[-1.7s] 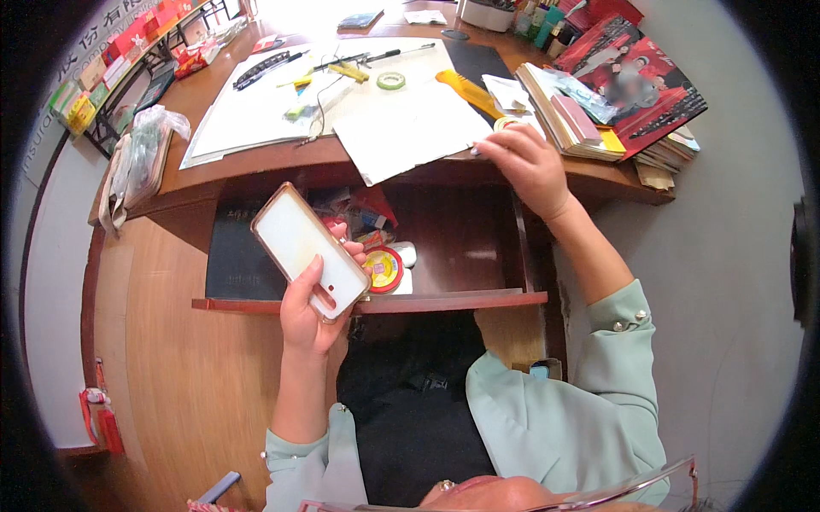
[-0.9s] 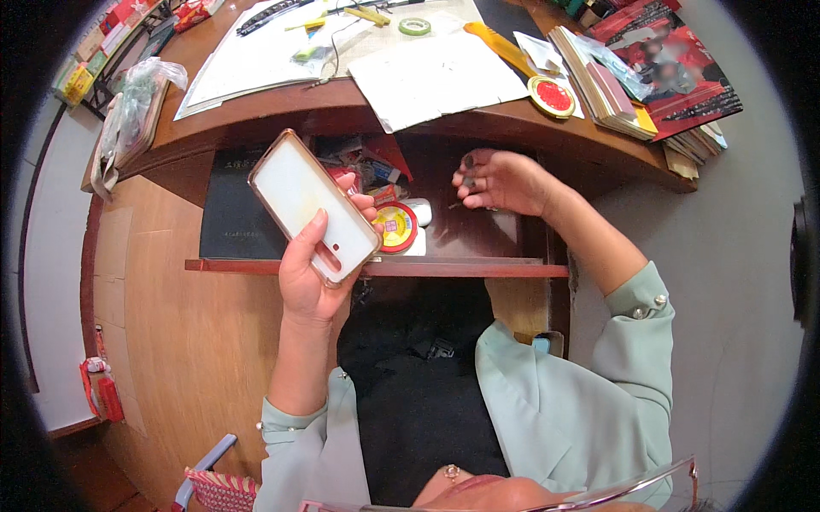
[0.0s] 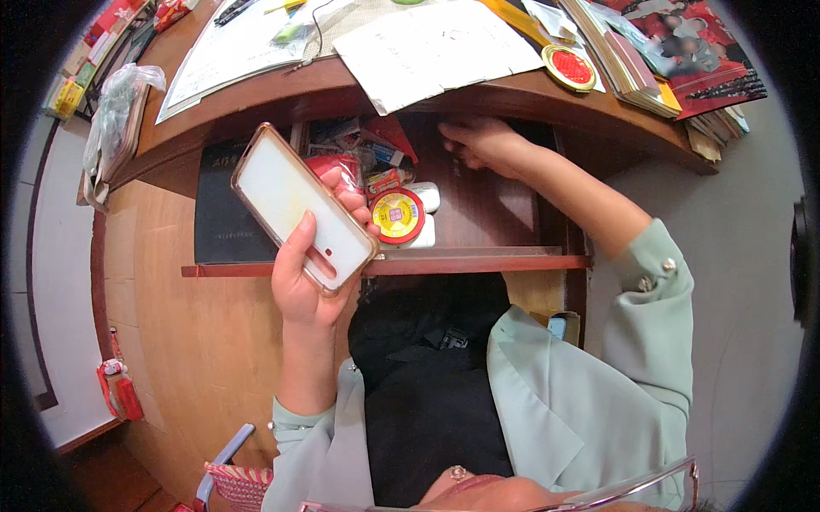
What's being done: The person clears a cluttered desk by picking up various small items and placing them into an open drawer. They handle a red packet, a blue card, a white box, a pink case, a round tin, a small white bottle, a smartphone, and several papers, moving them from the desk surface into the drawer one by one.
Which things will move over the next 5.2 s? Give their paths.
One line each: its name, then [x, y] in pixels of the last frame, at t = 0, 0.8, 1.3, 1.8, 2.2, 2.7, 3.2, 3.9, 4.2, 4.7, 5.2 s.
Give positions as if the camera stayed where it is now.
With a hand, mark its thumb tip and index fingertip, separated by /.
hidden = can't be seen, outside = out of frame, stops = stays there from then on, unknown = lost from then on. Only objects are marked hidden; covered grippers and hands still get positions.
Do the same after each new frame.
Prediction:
phone case, white inside with pink back: [304, 207] [308, 199] [399, 225] [435, 144] [387, 117] hidden hidden hidden hidden hidden hidden
white printed paper packet: [433, 51] [433, 51] [433, 51] [433, 51] [433, 51] [433, 51] [433, 51] [433, 51] [438, 47] [472, 151] [484, 200]
left hand: [303, 216]/[331, 171] [327, 207]/[342, 168] [402, 225]/[441, 204] [439, 272]/[447, 240] [377, 237]/[381, 213] [375, 227]/[371, 208] [373, 227]/[368, 209] [376, 103]/[406, 59] [317, 102]/[343, 86] [383, 169]/[400, 167] [450, 172]/[418, 142]
right hand: [440, 133]/[443, 141] [416, 155]/[400, 137] [473, 281]/[445, 239] [484, 155]/[470, 155] [434, 112]/[431, 102] [399, 92]/[401, 81] [368, 126]/[366, 109] [488, 243]/[476, 212] [511, 223]/[496, 192] [556, 186]/[539, 160] [555, 230]/[547, 213]

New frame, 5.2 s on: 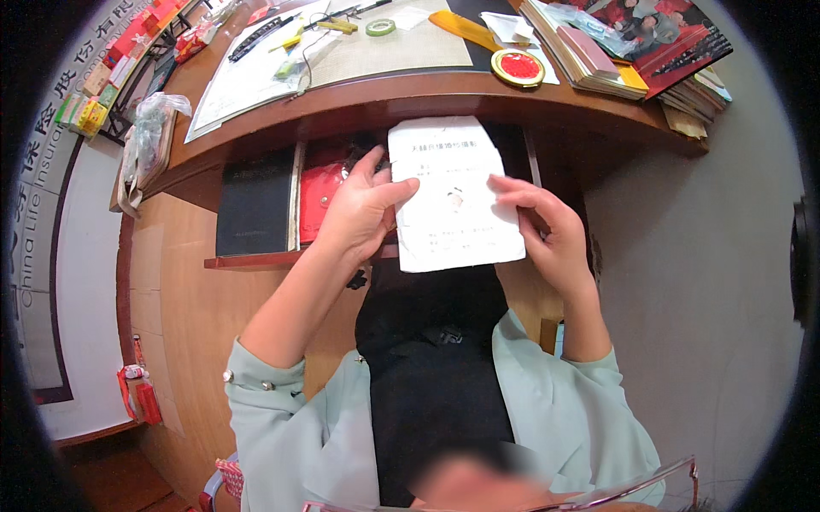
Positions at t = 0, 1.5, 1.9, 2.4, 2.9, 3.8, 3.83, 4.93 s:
clear zip bag with green and blue items: [287, 68] [287, 68] [287, 68] [287, 68] [320, 63] [340, 163] [342, 163] [355, 183]
right hand: [521, 216]/[507, 199] [563, 232]/[557, 214] [558, 225]/[549, 209] [389, 65]/[367, 54] [332, 63]/[325, 50] [389, 136]/[347, 118] [393, 129]/[355, 105] [367, 144]/[368, 146]

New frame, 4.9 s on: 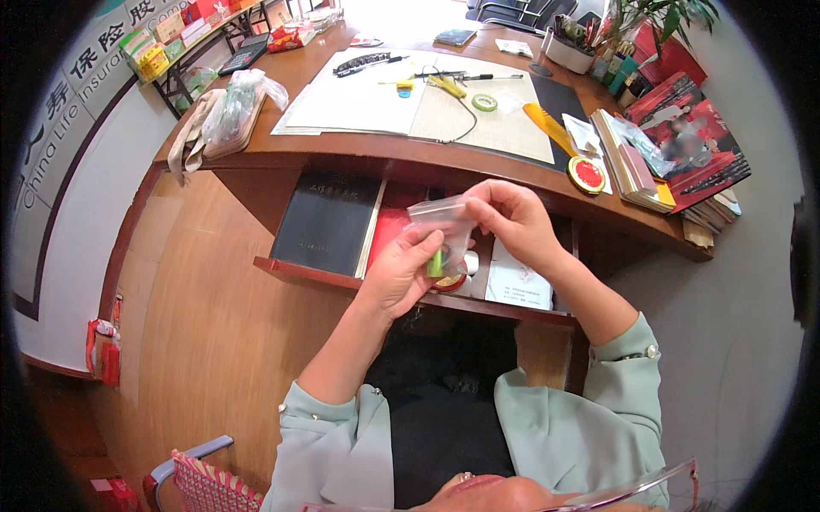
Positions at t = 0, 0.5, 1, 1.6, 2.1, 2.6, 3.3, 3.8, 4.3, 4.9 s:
clear zip bag with green and blue items: [442, 236] [426, 225] stops
small empty clear plastic bag: [509, 104] [512, 103] [514, 102] [546, 75] hidden hidden hidden hidden hidden hidden
yellow utility knife: [446, 86] [446, 86] [446, 86] [446, 86] [446, 86] [442, 82] [501, 69] [449, 63] outside outside
thin dark cord: [474, 120] [474, 120] [474, 120] [474, 120] [474, 120] [474, 120] [474, 120] [474, 120] [477, 70] [486, 63]
dark pen: [438, 74] [438, 74] [438, 74] [438, 74] [438, 74] [438, 74] [438, 74] [432, 75] [485, 55] [543, 45]
left hand: [437, 232]/[457, 221] [412, 223]/[438, 211] [412, 224]/[437, 212] [413, 225]/[438, 212] [410, 226]/[434, 213] [418, 226]/[444, 213] [417, 225]/[444, 213] [416, 230]/[442, 217] stops
right hand: [468, 207]/[464, 208] [489, 103]/[482, 88] [523, 99]/[510, 86] [550, 75]/[547, 68] [536, 97]/[532, 85] [451, 87]/[456, 73] [489, 83]/[500, 80] [458, 76]/[458, 66] [496, 15]/[491, 13] outside

